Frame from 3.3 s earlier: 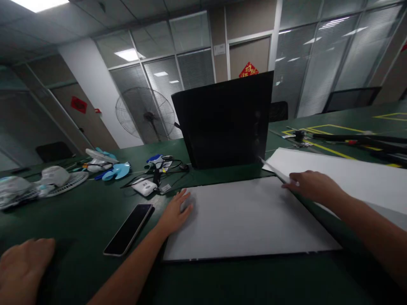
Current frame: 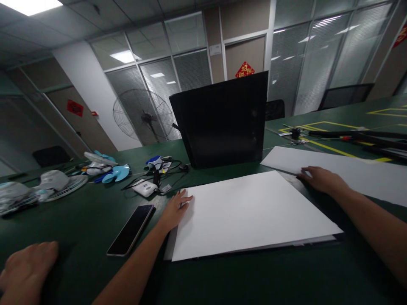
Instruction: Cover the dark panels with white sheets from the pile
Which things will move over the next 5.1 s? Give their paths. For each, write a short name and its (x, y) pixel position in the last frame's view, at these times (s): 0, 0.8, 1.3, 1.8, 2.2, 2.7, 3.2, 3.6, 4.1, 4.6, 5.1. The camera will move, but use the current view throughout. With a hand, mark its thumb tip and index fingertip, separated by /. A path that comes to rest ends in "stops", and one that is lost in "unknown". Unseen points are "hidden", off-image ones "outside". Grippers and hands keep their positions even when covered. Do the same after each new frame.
opaque white sheet: (242, 213) (225, 222) hidden hidden hidden hidden hidden hidden hidden hidden hidden
translucent white sheet: (340, 172) (283, 193) (241, 213) (240, 213) (236, 218) (237, 215) (236, 215) stops
right hand: (298, 175)/(304, 172) (260, 204)/(257, 202) (249, 254)/(234, 240) (274, 183)/(277, 181) (272, 190)/(283, 194) (275, 189)/(281, 194) (271, 190)/(281, 195) (273, 192)/(280, 197) (274, 193)/(279, 197) (259, 245)/(236, 212) (250, 255)/(233, 238)

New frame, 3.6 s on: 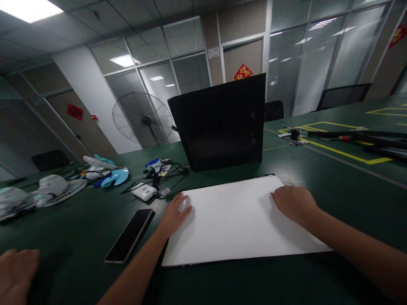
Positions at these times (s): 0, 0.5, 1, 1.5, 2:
translucent white sheet: (235, 219) (236, 219) (236, 217) (236, 217) (238, 208)
left hand: (190, 207)/(188, 198) (189, 208)/(187, 198) (189, 208)/(187, 198) (190, 208)/(187, 198) (179, 200)/(183, 195)
right hand: (274, 195)/(281, 200) (275, 196)/(280, 199) (261, 250)/(236, 216) (252, 261)/(233, 244) (267, 245)/(255, 238)

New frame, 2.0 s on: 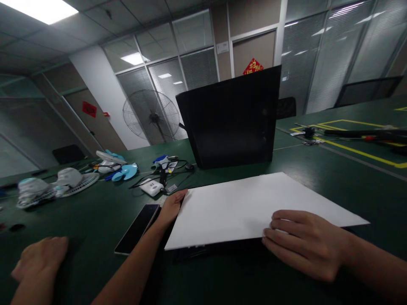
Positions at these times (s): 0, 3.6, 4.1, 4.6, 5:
dark flat panel: hidden hidden hidden (277, 244) (244, 210)
left hand: (185, 197)/(189, 192) (192, 204)/(190, 189) (192, 204)/(191, 190) (180, 191)/(187, 188) (196, 211)/(200, 198)

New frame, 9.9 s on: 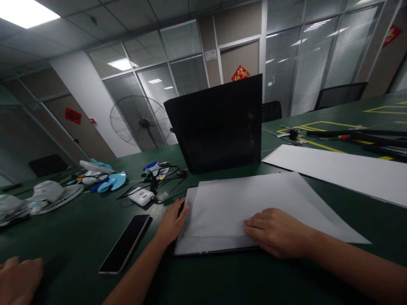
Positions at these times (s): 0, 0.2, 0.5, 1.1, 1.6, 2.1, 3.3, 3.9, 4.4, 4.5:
translucent white sheet: (269, 201) (251, 215) (246, 217) (243, 213) (243, 213) (243, 213) (243, 213) hidden hidden hidden
opaque white sheet: (340, 170) (340, 170) (340, 170) (346, 172) (345, 172) (318, 162) (239, 206) (244, 214) stops
translucent white sheet: hidden hidden hidden hidden hidden (385, 176) (385, 176) (353, 175) (337, 166) (322, 162)

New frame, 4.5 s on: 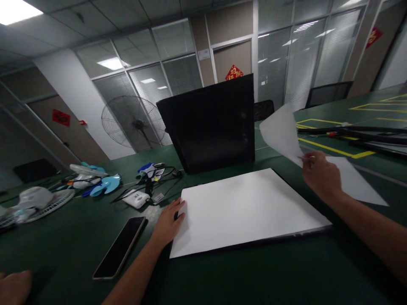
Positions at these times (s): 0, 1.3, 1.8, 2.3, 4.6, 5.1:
translucent white sheet: (312, 158) (238, 210) (238, 210) (239, 209) hidden hidden
right hand: (305, 160)/(308, 157) (251, 247)/(235, 239) (256, 261)/(231, 233) (245, 250)/(239, 246) unknown

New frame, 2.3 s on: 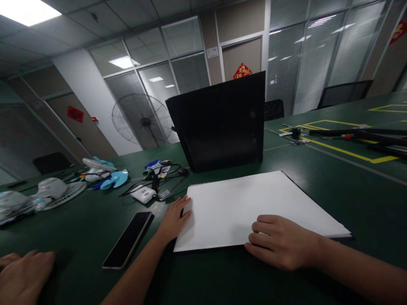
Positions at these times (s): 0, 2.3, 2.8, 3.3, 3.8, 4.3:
dark flat panel: hidden hidden hidden (283, 237) (240, 231) (240, 231)
glossy gray-white sheet: hidden hidden hidden (335, 208) (346, 203) (286, 214)
left hand: (189, 211)/(191, 200) (184, 210)/(186, 196) (182, 211)/(184, 196) (175, 200)/(184, 195) (190, 212)/(191, 200) (193, 206)/(193, 198)

